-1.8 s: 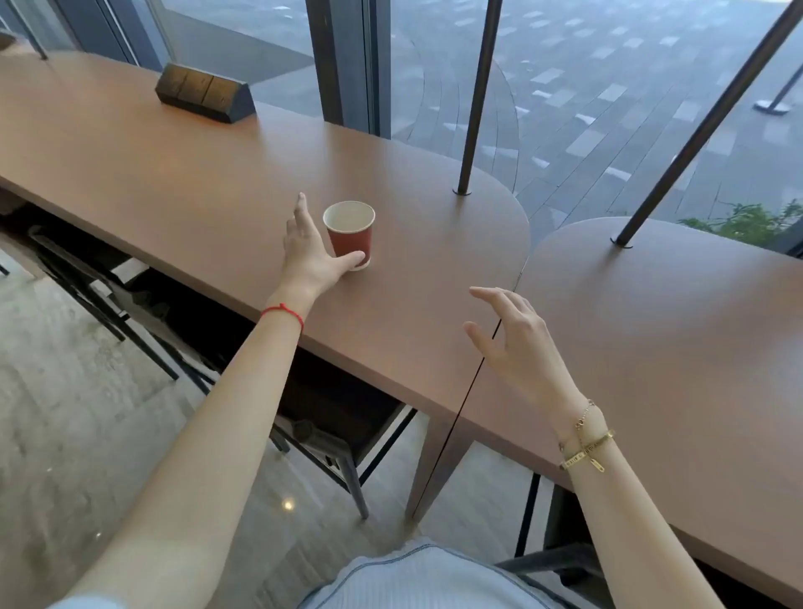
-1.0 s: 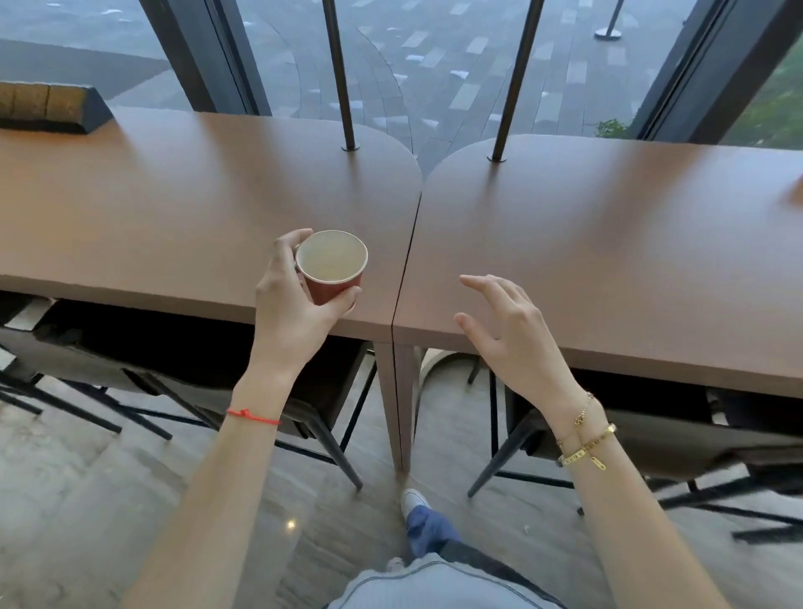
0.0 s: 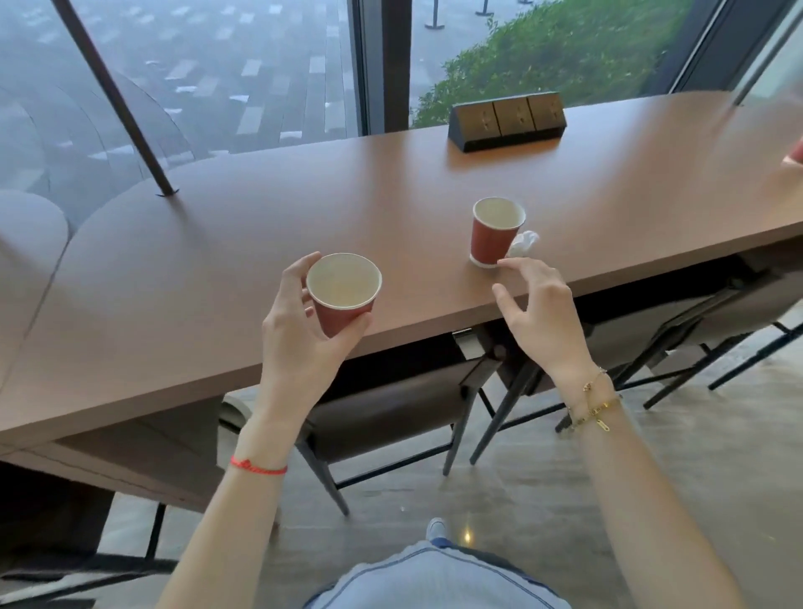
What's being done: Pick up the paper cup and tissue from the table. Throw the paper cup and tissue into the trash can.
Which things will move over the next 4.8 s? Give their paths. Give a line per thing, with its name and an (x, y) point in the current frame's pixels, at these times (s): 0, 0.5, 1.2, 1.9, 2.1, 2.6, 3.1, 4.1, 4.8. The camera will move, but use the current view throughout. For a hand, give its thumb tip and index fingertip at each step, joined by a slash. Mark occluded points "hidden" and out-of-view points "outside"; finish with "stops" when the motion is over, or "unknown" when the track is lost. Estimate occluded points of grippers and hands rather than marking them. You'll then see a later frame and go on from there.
red paper cup: (343, 293) (409, 257) (409, 252) (459, 256) (523, 283) (790, 419) outside hidden hidden
red paper cup: (494, 232) (494, 232) (494, 232) (559, 276) (629, 333) outside outside hidden hidden
left hand: (373, 319)/(324, 256) (435, 281)/(391, 227) (432, 274)/(394, 221) (477, 284)/(455, 222) (531, 318)/(524, 252) (794, 461)/outside outside unknown
right hand: (497, 286)/(499, 264) (518, 256)/(519, 241) (494, 220)/(509, 186) (537, 280)/(579, 236) (602, 334)/(658, 297) outside outside unknown

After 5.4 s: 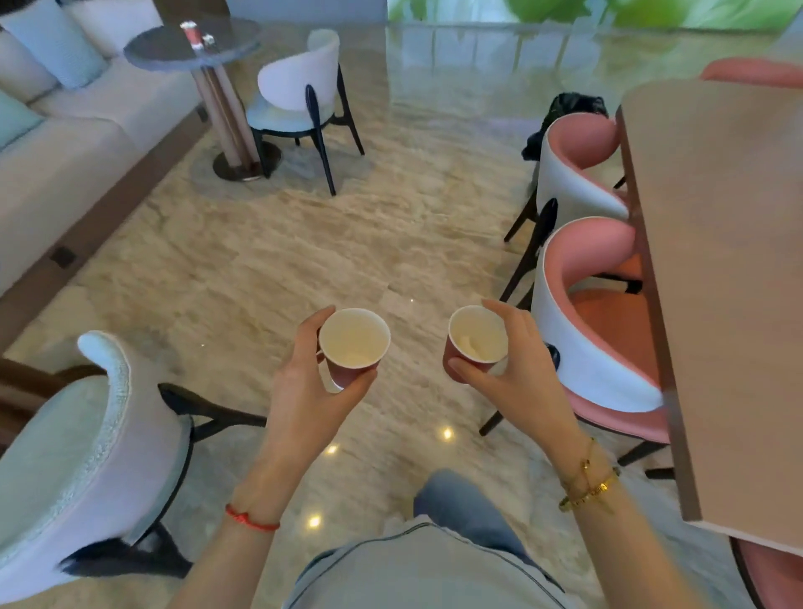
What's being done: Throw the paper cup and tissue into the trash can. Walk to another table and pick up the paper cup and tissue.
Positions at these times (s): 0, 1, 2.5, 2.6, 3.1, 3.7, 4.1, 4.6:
red paper cup: (354, 345) (459, 65) (573, 6) (578, 11) (596, 37) hidden hidden hidden
red paper cup: (476, 342) (513, 84) (597, 17) (600, 21) (605, 41) hidden hidden hidden
left hand: (378, 373)/(335, 310) (468, 79)/(456, 50) (575, 13)/outside (581, 16)/(582, 5) (591, 40)/(600, 33) (595, 14)/(602, 14) (596, 0)/(602, 0) outside
right hand: (450, 360)/(481, 300) (499, 90)/(519, 70) (588, 19)/(608, 10) (591, 23)/(611, 14) (597, 40)/(618, 40) (616, 20)/(629, 20) (619, 8)/(634, 7) (606, 7)/(622, 6)

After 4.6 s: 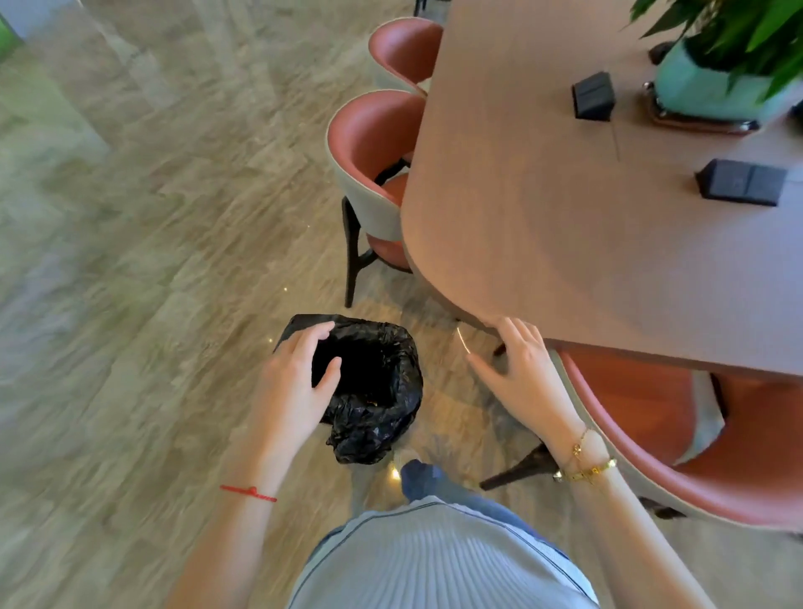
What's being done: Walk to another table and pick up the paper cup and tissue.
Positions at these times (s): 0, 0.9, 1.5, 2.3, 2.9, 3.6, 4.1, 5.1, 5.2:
left hand: (338, 360)/(333, 323) outside outside outside outside outside outside outside outside
right hand: (470, 354)/(480, 315) outside outside outside outside outside unknown

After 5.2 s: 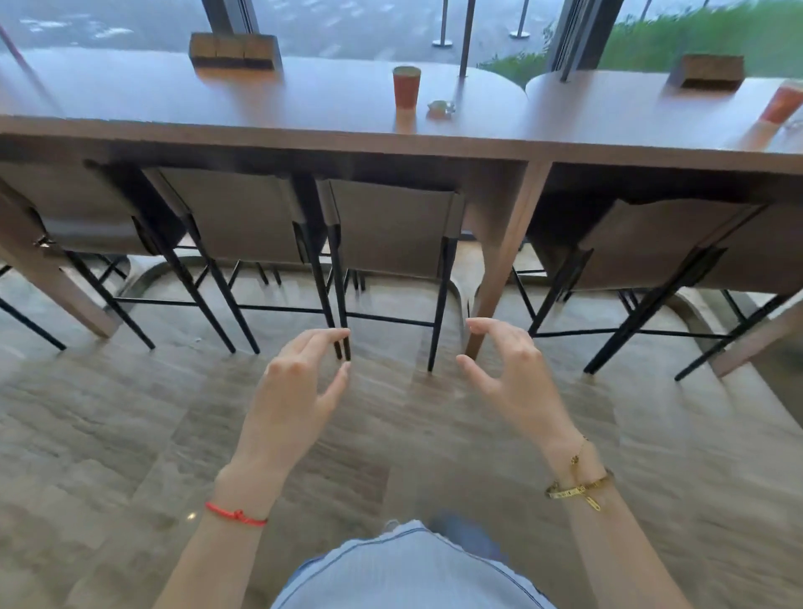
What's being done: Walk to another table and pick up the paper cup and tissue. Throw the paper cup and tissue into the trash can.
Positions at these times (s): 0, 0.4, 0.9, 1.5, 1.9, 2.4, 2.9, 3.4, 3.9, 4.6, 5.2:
red paper cup: (406, 88) (406, 88) (406, 88) (406, 88) (411, 89) (442, 116) (509, 214) (606, 456) outside hidden hidden
crumpled white tissue: (440, 109) (440, 109) (440, 109) (440, 109) (444, 113) (480, 153) (533, 279) outside outside hidden hidden
left hand: (347, 368)/(348, 333) (353, 234)/(352, 212) (373, 116)/(366, 91) (406, 89)/(382, 55) (415, 91)/(395, 59) (437, 120)/(437, 91) (492, 219)/(514, 185) (571, 458)/(636, 432) outside unknown
right hand: (459, 357)/(468, 321) (434, 234)/(441, 211) (439, 113)/(444, 100) (431, 107)/(435, 100) (439, 102)/(440, 103) (471, 139)/(477, 133) (525, 270)/(535, 262) (549, 596)/outside outside unknown

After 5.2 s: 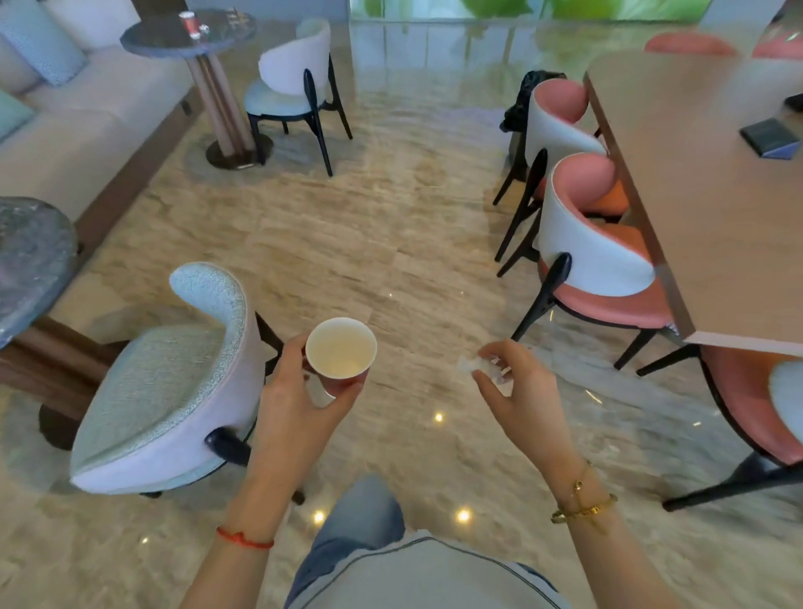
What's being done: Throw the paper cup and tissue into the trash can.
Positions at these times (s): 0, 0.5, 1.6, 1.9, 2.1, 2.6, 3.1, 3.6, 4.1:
red paper cup: (340, 355) (394, 153) (465, 13) outside outside outside outside (557, 4) hidden
crumpled white tissue: (483, 368) (468, 187) (508, 29) (506, 13) outside outside outside (563, 19) hidden
left hand: (363, 385)/(323, 335) (407, 173)/(388, 138) (472, 23)/(461, 3) (472, 8)/outside outside outside outside (556, 8)/(559, 3) (561, 7)/(568, 7)
right hand: (477, 374)/(479, 357) (463, 193)/(467, 182) (505, 35)/(506, 28) (504, 18)/(505, 13) outside outside outside (565, 18)/(569, 20) (575, 4)/(583, 6)

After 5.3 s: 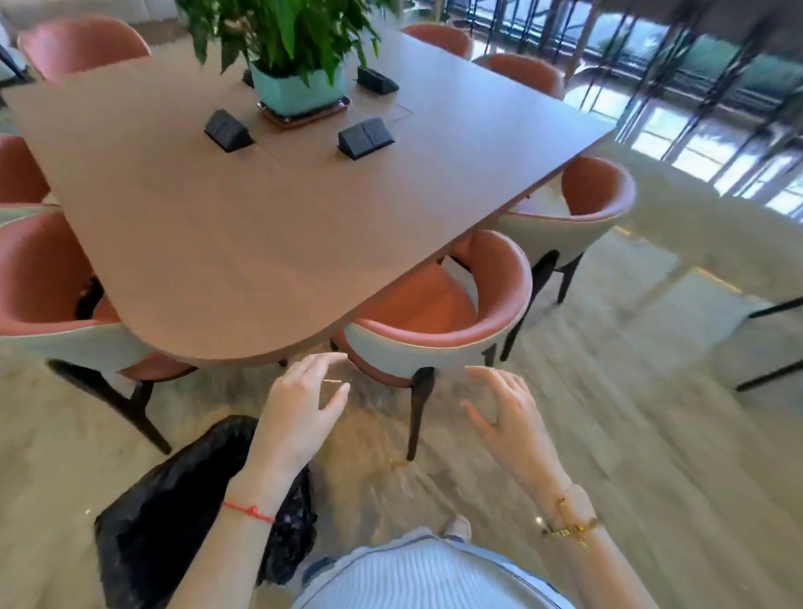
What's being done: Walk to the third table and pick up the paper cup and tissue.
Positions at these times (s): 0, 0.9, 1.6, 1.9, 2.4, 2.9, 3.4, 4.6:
left hand: (347, 384)/(347, 355) (685, 280)/(694, 262) (802, 192)/outside outside outside outside outside outside
right hand: (463, 406)/(464, 372) (784, 358)/(799, 343) outside outside outside outside outside outside

